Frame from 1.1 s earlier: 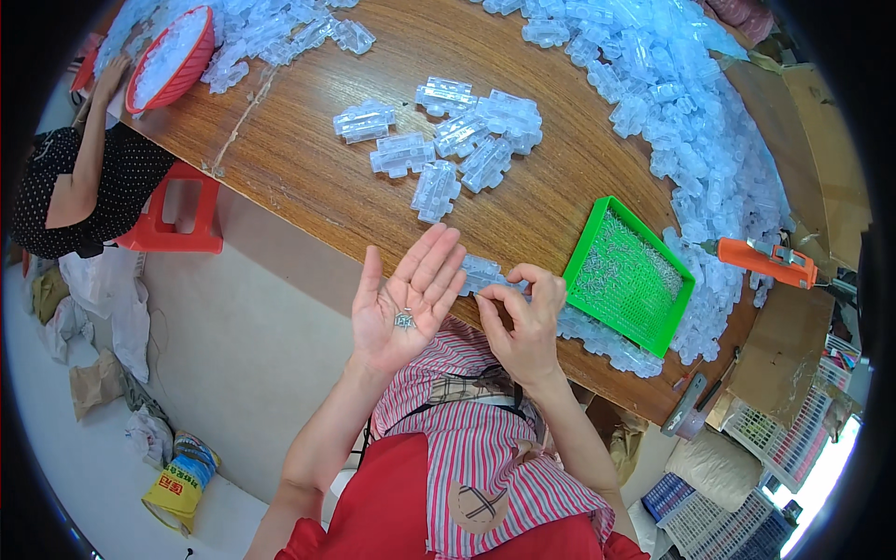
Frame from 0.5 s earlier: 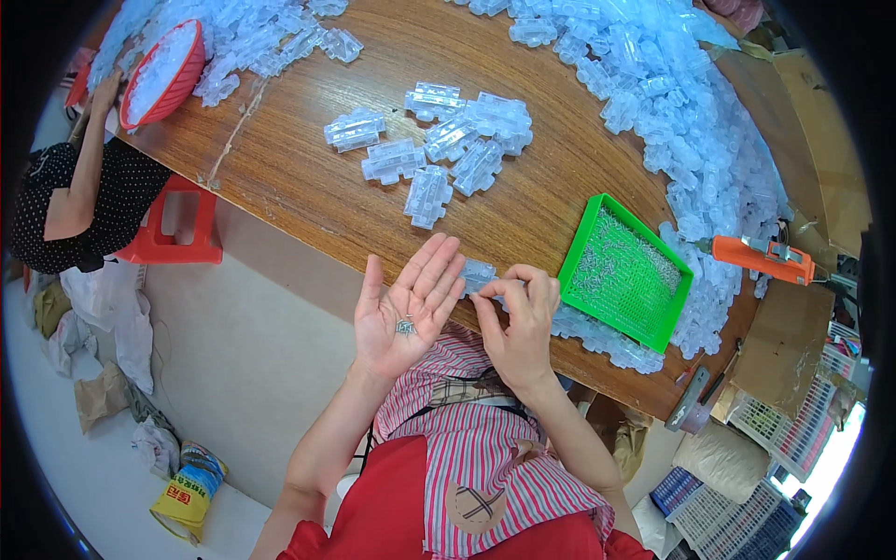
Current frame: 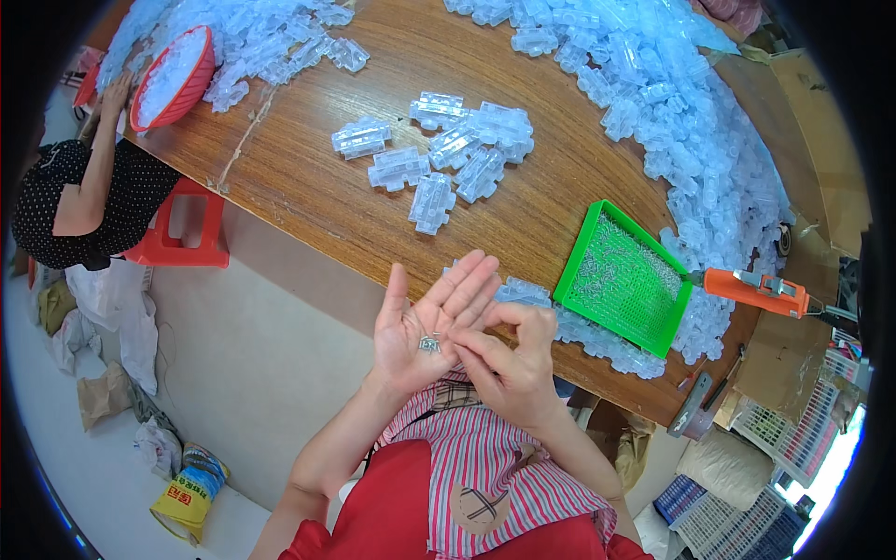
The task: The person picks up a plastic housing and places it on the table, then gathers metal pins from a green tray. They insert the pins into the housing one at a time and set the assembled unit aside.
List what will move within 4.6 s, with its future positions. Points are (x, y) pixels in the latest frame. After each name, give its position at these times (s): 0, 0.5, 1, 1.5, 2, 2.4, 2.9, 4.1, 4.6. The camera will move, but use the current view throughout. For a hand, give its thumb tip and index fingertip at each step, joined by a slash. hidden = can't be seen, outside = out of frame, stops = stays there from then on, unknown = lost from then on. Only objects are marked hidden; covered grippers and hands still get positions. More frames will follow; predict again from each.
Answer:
bunch of small metal pins: (428, 344) (438, 347) (448, 350) (455, 367) (418, 365) (401, 362) (398, 362) hidden hidden
right hand: (462, 350)/(458, 334) (460, 353)/(455, 334) (473, 342)/(478, 330) (496, 335)/(502, 322) (467, 291)/(472, 280) (457, 290)/(459, 279) (464, 289)/(463, 279) (652, 389)/(642, 397) (638, 388)/(634, 395)

